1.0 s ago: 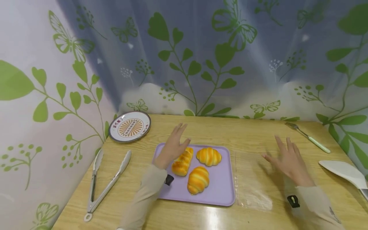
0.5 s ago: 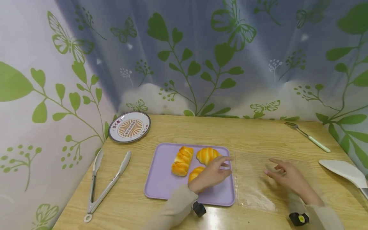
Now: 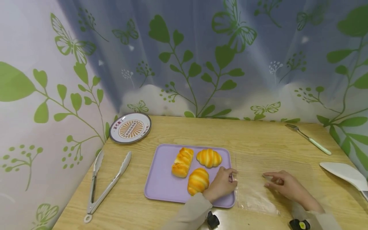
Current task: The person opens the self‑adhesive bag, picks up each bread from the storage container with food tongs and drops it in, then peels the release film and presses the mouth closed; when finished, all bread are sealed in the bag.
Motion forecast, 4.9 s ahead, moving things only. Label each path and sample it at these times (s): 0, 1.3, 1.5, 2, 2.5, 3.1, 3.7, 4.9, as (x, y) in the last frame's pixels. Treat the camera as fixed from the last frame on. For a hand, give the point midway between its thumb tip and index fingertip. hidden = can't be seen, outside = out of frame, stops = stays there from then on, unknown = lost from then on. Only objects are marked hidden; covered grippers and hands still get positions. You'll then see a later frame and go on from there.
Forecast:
left hand: (234, 175) (235, 174) (235, 174) (235, 175) (234, 175) (237, 175) (236, 174) (120, 159)
right hand: (260, 176) (266, 177) (269, 178) (270, 178) (273, 174) (274, 174) (281, 170) (282, 168)

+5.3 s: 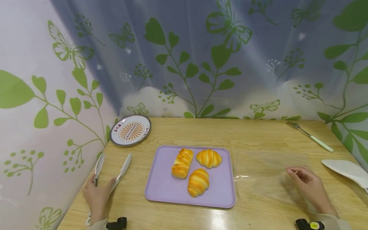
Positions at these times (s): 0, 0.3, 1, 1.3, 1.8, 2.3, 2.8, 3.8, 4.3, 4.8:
metal tongs with white tips: (105, 184) (104, 185) (104, 184) (108, 181) (133, 174) (145, 168) (154, 169) (151, 169) (165, 164) (195, 168)
rectangular golden bread: (183, 164) (183, 164) (183, 164) (183, 164) (183, 164) (185, 165) (185, 164) (184, 159) (200, 153) (231, 164)
left hand: (107, 174) (108, 180) (109, 183) (113, 178) (134, 171) (146, 165) (153, 167) (153, 166) (167, 162) (193, 166)

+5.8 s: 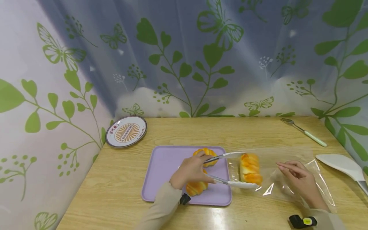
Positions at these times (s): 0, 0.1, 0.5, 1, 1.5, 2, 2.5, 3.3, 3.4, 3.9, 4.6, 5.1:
metal tongs with white tips: (217, 170) (218, 169) (216, 167) (220, 168) (222, 169) (224, 171) (223, 171) (225, 170) (226, 170) (232, 171) (239, 171) (242, 171)
rectangular golden bread: (251, 169) (251, 168) (250, 167) (253, 169) (255, 170) (254, 172) (253, 172) (256, 170) (257, 171) (263, 172) (270, 172) (273, 172)
left hand: (213, 167) (213, 166) (212, 165) (216, 167) (218, 167) (218, 169) (217, 168) (218, 168) (219, 168) (225, 168) (233, 168) (236, 168)
right hand: (274, 163) (275, 163) (273, 165) (273, 164) (270, 167) (272, 166) (272, 167) (272, 165) (272, 165) (269, 166) (266, 166) (266, 167)

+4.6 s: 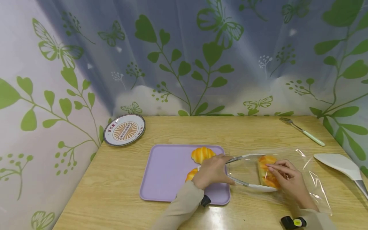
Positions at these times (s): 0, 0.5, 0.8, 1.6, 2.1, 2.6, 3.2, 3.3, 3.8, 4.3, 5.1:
metal tongs with white tips: (237, 171) (241, 171) (243, 171) (237, 172) (240, 172) (245, 171) (244, 172) (244, 172) (247, 171) stops
rectangular golden bread: (269, 171) (271, 171) (272, 173) (271, 174) (275, 172) (277, 171) (277, 174) (276, 173) (278, 171) (278, 167) (280, 168)
left hand: (232, 167) (234, 167) (236, 168) (231, 169) (234, 168) (237, 168) (238, 169) (238, 170) (240, 170) (241, 168) (244, 170)

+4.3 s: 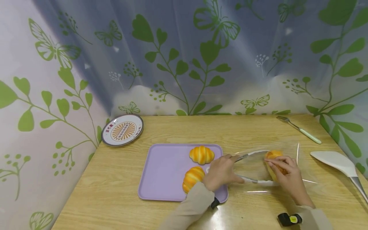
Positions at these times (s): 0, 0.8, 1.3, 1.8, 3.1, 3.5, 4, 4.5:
metal tongs with white tips: (245, 167) (247, 169) (247, 169) (247, 171) (248, 171) (249, 171) stops
right hand: (264, 160) (265, 159) (261, 159) (264, 159) (258, 164) (261, 166) (259, 166) (258, 164)

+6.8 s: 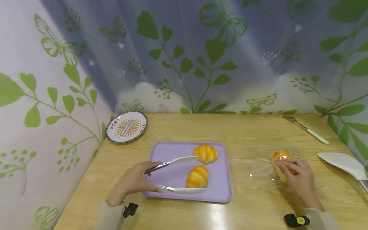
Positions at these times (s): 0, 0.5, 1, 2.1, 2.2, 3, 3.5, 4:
metal tongs with white tips: (163, 176) (154, 182) (161, 180) (179, 179) (179, 178) (215, 171) (223, 168) (216, 171)
striped croissant bread: (197, 178) (197, 179) (201, 182) (217, 177) (219, 175) (250, 165) (258, 163) (249, 167)
left hand: (163, 174) (155, 180) (161, 176) (179, 176) (180, 177) (212, 169) (221, 166) (214, 170)

